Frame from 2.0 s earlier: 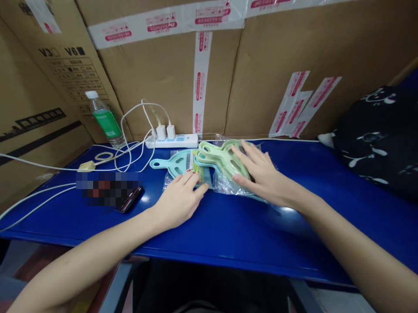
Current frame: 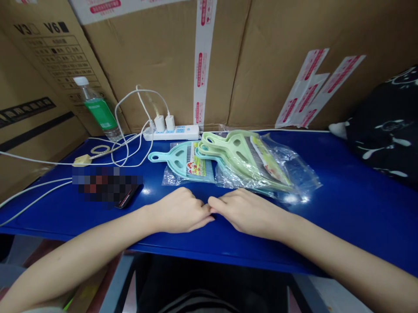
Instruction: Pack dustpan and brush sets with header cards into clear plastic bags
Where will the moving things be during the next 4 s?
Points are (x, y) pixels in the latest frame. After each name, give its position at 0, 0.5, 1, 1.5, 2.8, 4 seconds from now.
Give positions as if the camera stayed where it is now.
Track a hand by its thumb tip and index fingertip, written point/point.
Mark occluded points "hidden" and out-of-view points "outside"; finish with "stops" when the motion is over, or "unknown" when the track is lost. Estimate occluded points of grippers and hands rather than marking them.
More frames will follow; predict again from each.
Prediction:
light green dustpan: (248, 157) (248, 157) (248, 157) (248, 157) (248, 157) (244, 144)
green brush with gray bristles: (248, 156) (248, 156) (248, 156) (248, 156) (248, 156) (244, 142)
colorful header card: (266, 158) (266, 158) (266, 158) (266, 158) (266, 158) (263, 150)
clear plastic bag: (271, 163) (271, 163) (271, 163) (271, 163) (271, 163) (266, 145)
left hand: (211, 217)/(200, 215) (187, 178)/(193, 177) (199, 185)/(198, 186) (218, 222)/(198, 221) (212, 221)/(194, 223) (210, 215)/(194, 221)
right hand: (220, 208)/(217, 215) (248, 159)/(237, 146) (226, 178)/(219, 145) (222, 184)/(219, 170) (214, 202)/(223, 218) (214, 185)/(204, 177)

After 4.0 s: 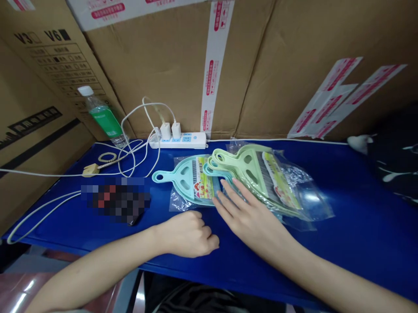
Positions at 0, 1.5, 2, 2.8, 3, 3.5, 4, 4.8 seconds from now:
light blue dustpan: (191, 180) (191, 180) (191, 180) (193, 178) (196, 180) (202, 196) stops
light blue brush: (190, 178) (190, 178) (190, 178) (192, 177) (195, 179) (201, 194) stops
colorful header card: (203, 181) (203, 181) (203, 181) (205, 177) (208, 176) (215, 197) stops
clear plastic bag: (194, 183) (194, 183) (194, 183) (198, 181) (201, 183) (209, 202) (210, 203) (220, 210)
light green dustpan: (258, 174) (300, 161) (312, 157) (307, 153) stops
green brush with gray bristles: (258, 172) (300, 159) (312, 156) (307, 151) stops
colorful header card: (278, 177) (320, 165) (332, 163) hidden hidden hidden hidden hidden
clear plastic bag: (283, 182) (325, 169) (338, 166) (322, 158) stops
stack of bagged dustpan sets: (259, 187) (292, 168) (300, 163) (293, 160) stops
left hand: (219, 240)/(202, 243) (221, 237)/(202, 237) (212, 216)/(213, 217) (206, 204)/(212, 201) (210, 211)/(215, 208) (217, 237)/(223, 233) (213, 239)/(224, 241) (227, 252)/(228, 237)
right hand: (224, 209)/(213, 197) (263, 180)/(247, 180) (279, 175)/(252, 171) (240, 196)/(218, 188) (218, 196)/(205, 194) (225, 180)/(211, 178) (234, 174)/(232, 181) (242, 196)/(235, 202)

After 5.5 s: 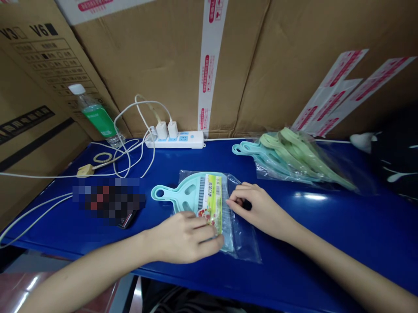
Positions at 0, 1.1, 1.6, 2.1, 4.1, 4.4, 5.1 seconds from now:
light blue dustpan: (200, 197) (197, 200) (196, 203) (197, 210) (214, 200) (215, 201) (219, 200)
light blue brush: (199, 196) (196, 199) (193, 202) (194, 208) (217, 201) (217, 201) (226, 201)
colorful header card: (214, 201) (232, 193) (195, 150) (192, 155) stops
clear plastic bag: (217, 213) (216, 213) (214, 214) (212, 215) hidden (91, 169) (91, 169)
left hand: (216, 239)/(220, 238) (214, 237)/(214, 236) (214, 239)/(212, 240) (174, 208)/(193, 197) unknown
right hand: (224, 199)/(235, 212) (242, 192)/(229, 193) (204, 144)/(196, 143) (218, 165)/(212, 168) (239, 194)/(223, 183) (239, 197)/(221, 185) (213, 233)/(221, 230)

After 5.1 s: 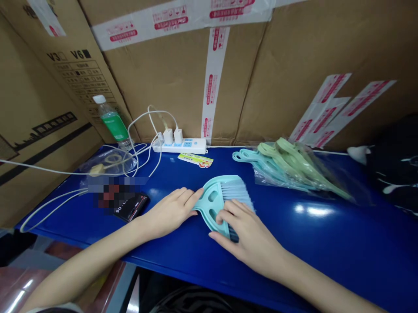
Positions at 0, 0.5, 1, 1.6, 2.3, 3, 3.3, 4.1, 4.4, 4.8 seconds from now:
light blue dustpan: (218, 201) (237, 195) (222, 159) (226, 152) stops
light blue brush: (223, 199) (248, 199) (254, 214) (257, 223) stops
light green dustpan: (302, 162) (302, 162) (302, 162) (302, 162) (316, 155) (198, 230) (197, 230) (198, 233) (198, 232) (205, 223)
green brush with gray bristles: (302, 160) (302, 160) (302, 160) (302, 160) (316, 153) (198, 227) (196, 227) (197, 229) (198, 229) (206, 220)
colorful header card: hidden hidden hidden hidden hidden (203, 201) (201, 203) (198, 157) (199, 162) (190, 163)
clear plastic bag: (318, 167) (318, 167) (318, 167) (318, 167) (335, 166) (196, 215) (194, 218) (194, 219) (195, 219) (210, 209)
left hand: (198, 211)/(205, 192) (206, 198)/(216, 184) (200, 151)/(205, 146) (201, 143)/(212, 139) (190, 174)/(204, 170) (192, 189)/(200, 191) (202, 191)/(203, 196) (196, 154)/(196, 160) (195, 159)/(196, 165) (198, 179)/(185, 191)
right hand: (211, 231)/(219, 228) (229, 222)/(234, 227) (231, 234)/(238, 238) (245, 198)/(244, 199) (300, 162)/(298, 167) (209, 260)/(214, 263) (209, 267)/(215, 270) (209, 270)/(216, 275) (210, 270)/(218, 276) (212, 254)/(213, 258)

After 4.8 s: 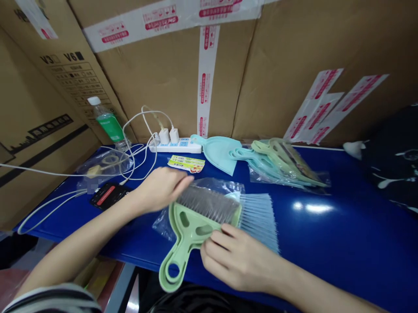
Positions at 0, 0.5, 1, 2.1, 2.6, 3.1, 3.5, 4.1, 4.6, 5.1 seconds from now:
light green dustpan: (199, 221) (215, 206) (217, 200) (217, 191) (216, 191) (216, 192) (222, 194) (209, 168) (219, 150) (228, 151)
green brush with gray bristles: (201, 218) (218, 202) (219, 197) (221, 188) (221, 189) (220, 189) (227, 193) (234, 197) (243, 200) (245, 216)
clear plastic bag: (202, 207) (228, 214) (223, 210) hidden (110, 162) stops
left hand: (192, 178)/(180, 190) (189, 218)/(188, 215) (182, 203)/(188, 191) unknown
right hand: (204, 251)/(206, 256) (226, 205)/(222, 208) (235, 186)/(231, 185) (237, 181)/(231, 178) (237, 182)/(232, 180) (241, 177)/(233, 173) (213, 224)/(225, 227) (228, 213)/(234, 221) (223, 217)/(229, 220) (288, 163)/(289, 165)

